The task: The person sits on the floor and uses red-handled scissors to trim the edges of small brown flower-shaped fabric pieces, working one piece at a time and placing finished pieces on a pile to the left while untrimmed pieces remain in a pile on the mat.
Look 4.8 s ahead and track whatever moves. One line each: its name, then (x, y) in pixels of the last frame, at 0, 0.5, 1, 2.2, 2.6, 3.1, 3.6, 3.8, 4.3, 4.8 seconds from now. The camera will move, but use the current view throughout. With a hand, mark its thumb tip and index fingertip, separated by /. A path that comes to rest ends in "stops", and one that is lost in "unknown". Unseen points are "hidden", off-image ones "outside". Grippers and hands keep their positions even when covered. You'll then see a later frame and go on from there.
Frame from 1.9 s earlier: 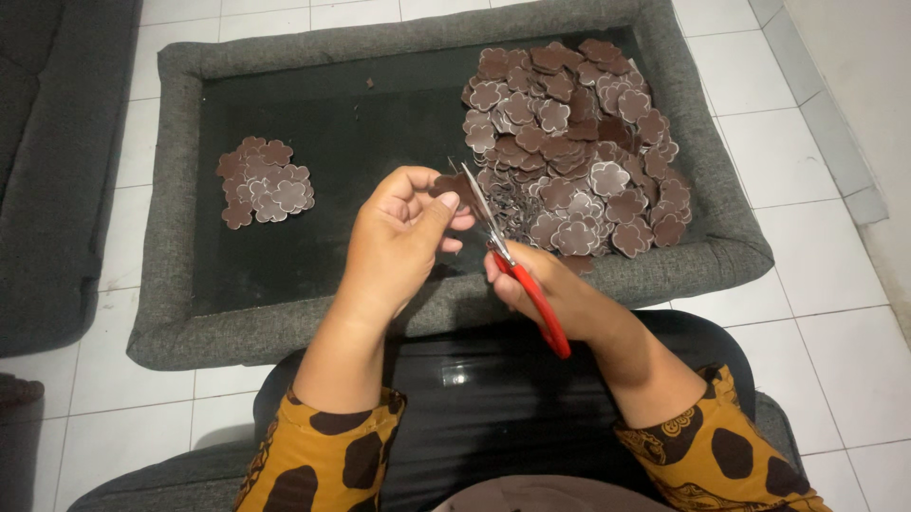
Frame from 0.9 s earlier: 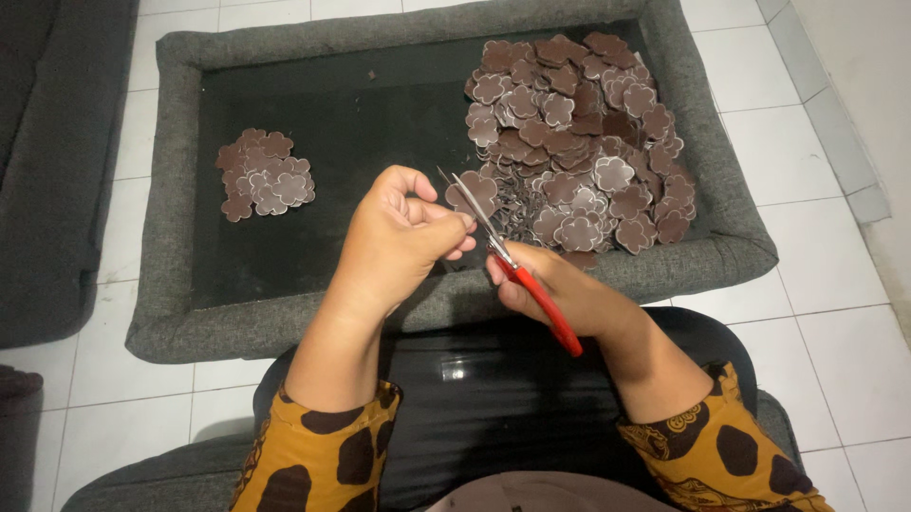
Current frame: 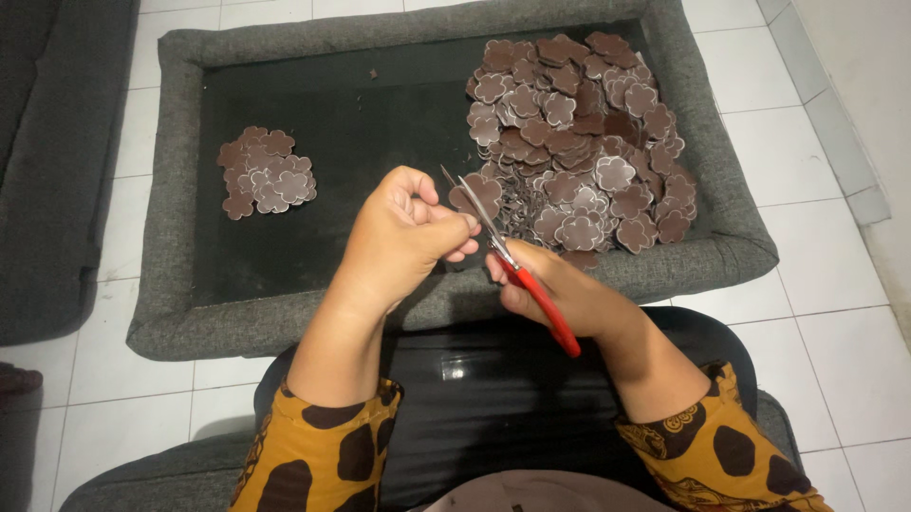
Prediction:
brown flower-shaped fabric piece: (475, 196) (476, 195) (472, 194) (481, 173) (473, 179) (469, 189) stops
left hand: (463, 217)/(436, 197) (461, 213)/(434, 196) (460, 208)/(451, 193) (468, 192)/(453, 190) (464, 195)/(453, 189) (466, 202)/(461, 196) (476, 204)/(468, 200) stops
right hand: (495, 299)/(498, 279) (502, 292)/(509, 285) (494, 289)/(510, 283) (501, 282)/(496, 274) (507, 280)/(495, 276) (505, 284)/(495, 282) (503, 282)/(498, 277) (504, 286)/(499, 276) (503, 282)/(510, 279) (502, 279)/(515, 278)

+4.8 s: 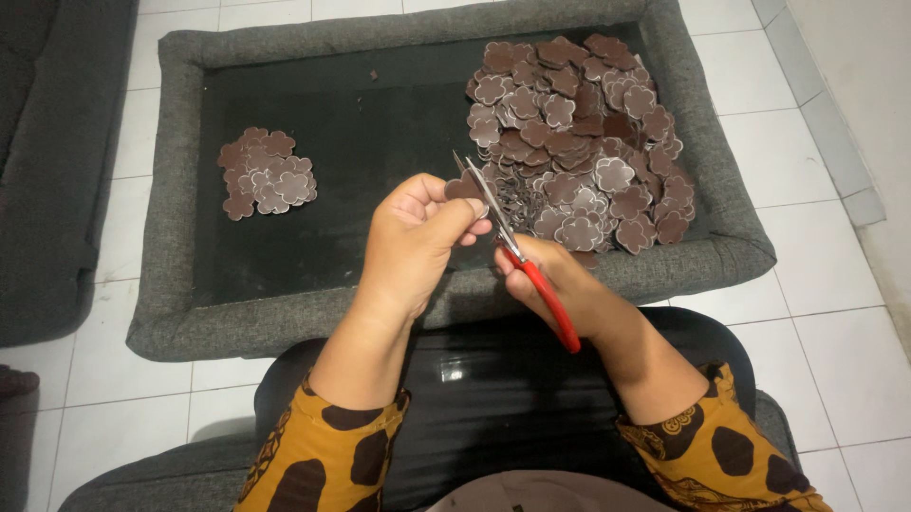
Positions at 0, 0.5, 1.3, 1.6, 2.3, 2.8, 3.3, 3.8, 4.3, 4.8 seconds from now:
red-handled scissors: (511, 245) (510, 244) (555, 207) (598, 190) (600, 195) (609, 183) (608, 183) (611, 182) (671, 161) (705, 153)
brown flower-shaped fabric piece: (465, 193) (468, 196) (464, 180) (495, 205) (491, 217) (482, 195) (477, 196) (246, 168) (250, 177) (254, 185)
left hand: (475, 202)/(466, 199) (477, 205)/(468, 202) (469, 192)/(463, 186) (496, 217)/(493, 213) (491, 219)/(499, 215) (456, 204)/(489, 192) (458, 203)/(481, 192) (267, 151)/(263, 147) (307, 155)/(225, 142) (494, 169)/(489, 155)
right hand: (502, 279)/(515, 278) (502, 287)/(514, 275) (519, 237)/(530, 242) (522, 230)/(541, 216) (524, 230)/(551, 217) (555, 201)/(573, 197) (552, 206)/(572, 207) (563, 198)/(582, 202) (613, 177)/(634, 186) (661, 153)/(655, 169)

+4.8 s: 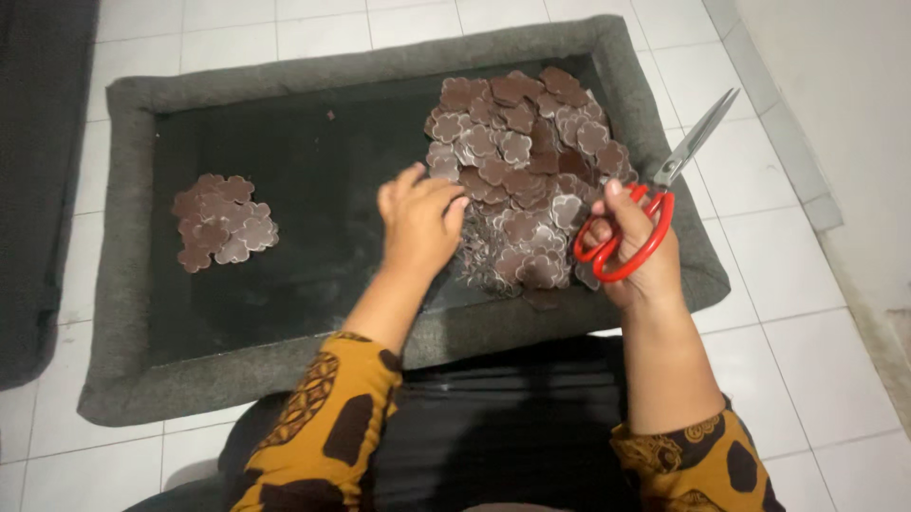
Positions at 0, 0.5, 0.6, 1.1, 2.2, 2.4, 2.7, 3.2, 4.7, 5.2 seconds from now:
red-handled scissors: (659, 185) (615, 183) (609, 182) (594, 184) (569, 194) (584, 195) (585, 203) (555, 236) (477, 260) (489, 257)
brown flower-shaped fabric piece: hidden hidden (470, 184) (477, 154) (485, 205) (465, 204) (478, 213) (474, 216) (438, 186) (446, 200)
left hand: (459, 201)/(454, 187) (483, 190)/(473, 177) (487, 188)/(473, 172) (482, 162)/(476, 162) (472, 211)/(470, 202) (444, 208)/(448, 197) (452, 220)/(459, 206) (465, 230)/(480, 188) (439, 200)/(434, 192) (449, 211)/(440, 212)
right hand: (617, 185)/(614, 200) (570, 188)/(564, 210) (566, 191)/(561, 210) (548, 198)/(545, 209) (515, 221)/(534, 217) (533, 202)/(558, 203) (518, 229)/(539, 221) (502, 249)/(518, 246) (460, 297)/(458, 281) (472, 286)/(465, 278)

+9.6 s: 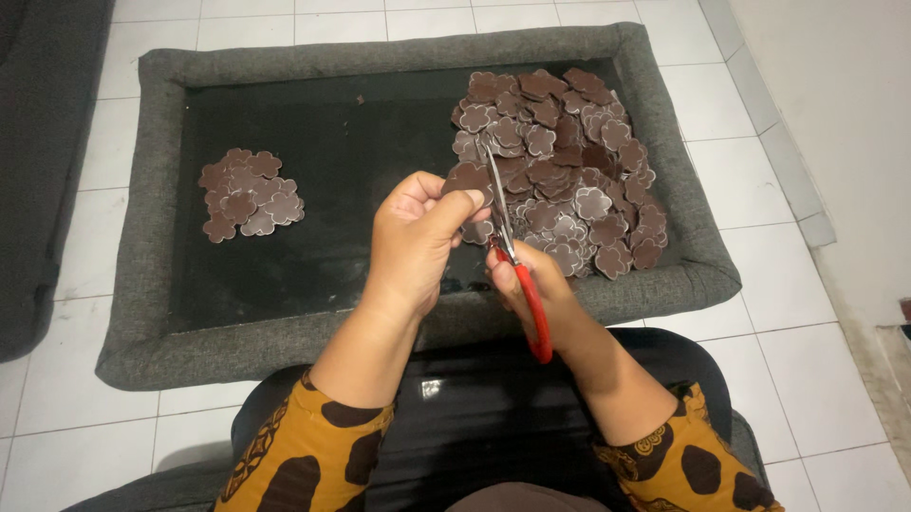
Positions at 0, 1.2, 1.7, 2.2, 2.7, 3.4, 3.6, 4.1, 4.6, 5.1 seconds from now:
brown flower-shaped fabric piece: (468, 186) (465, 187) (471, 194) (471, 194) (477, 202) (477, 204) (479, 206) (476, 204) (485, 211) (486, 213)
left hand: (474, 194)/(462, 196) (473, 198)/(459, 191) (480, 204)/(467, 200) (479, 203)/(467, 199) (482, 212)/(471, 205) (484, 215)/(473, 208) (486, 218)/(475, 210) (485, 215)/(474, 207) (491, 221)/(484, 205) (494, 220)/(487, 209)
right hand: (495, 268)/(489, 274) (494, 273)/(496, 289) (496, 279)/(501, 286) (497, 279)/(497, 287) (495, 287)/(499, 287) (490, 291)/(495, 284) (497, 291)/(496, 285) (495, 286)/(498, 285) (505, 295)/(488, 286) (507, 289)/(482, 255)

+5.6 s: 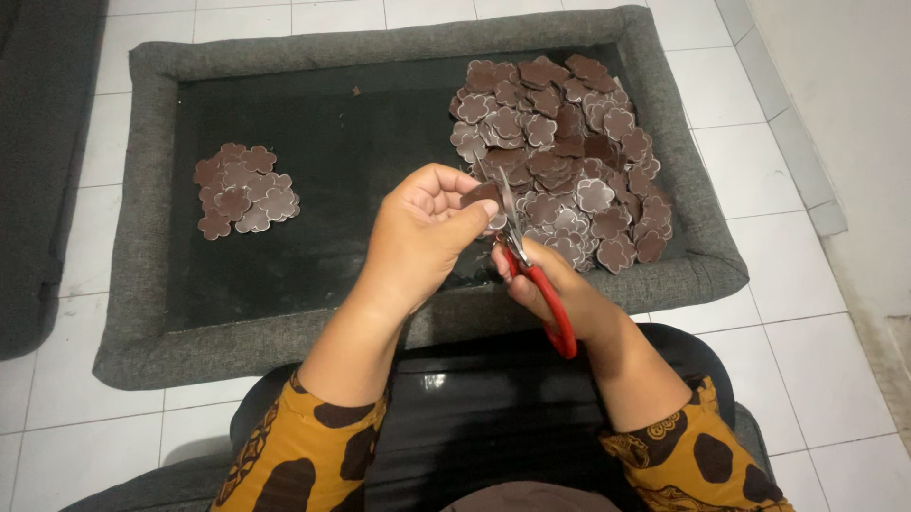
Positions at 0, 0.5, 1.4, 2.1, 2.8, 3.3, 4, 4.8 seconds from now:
brown flower-shaped fabric piece: (483, 203) (484, 205) (488, 215) (496, 229) (497, 225) (495, 224) (492, 224) (486, 214)
left hand: (489, 205)/(480, 191) (492, 206)/(481, 196) (495, 218)/(485, 205) (503, 226)/(495, 219) (500, 217)/(495, 212) (498, 214)/(497, 210) (496, 212)/(496, 211) (487, 211)/(490, 205)

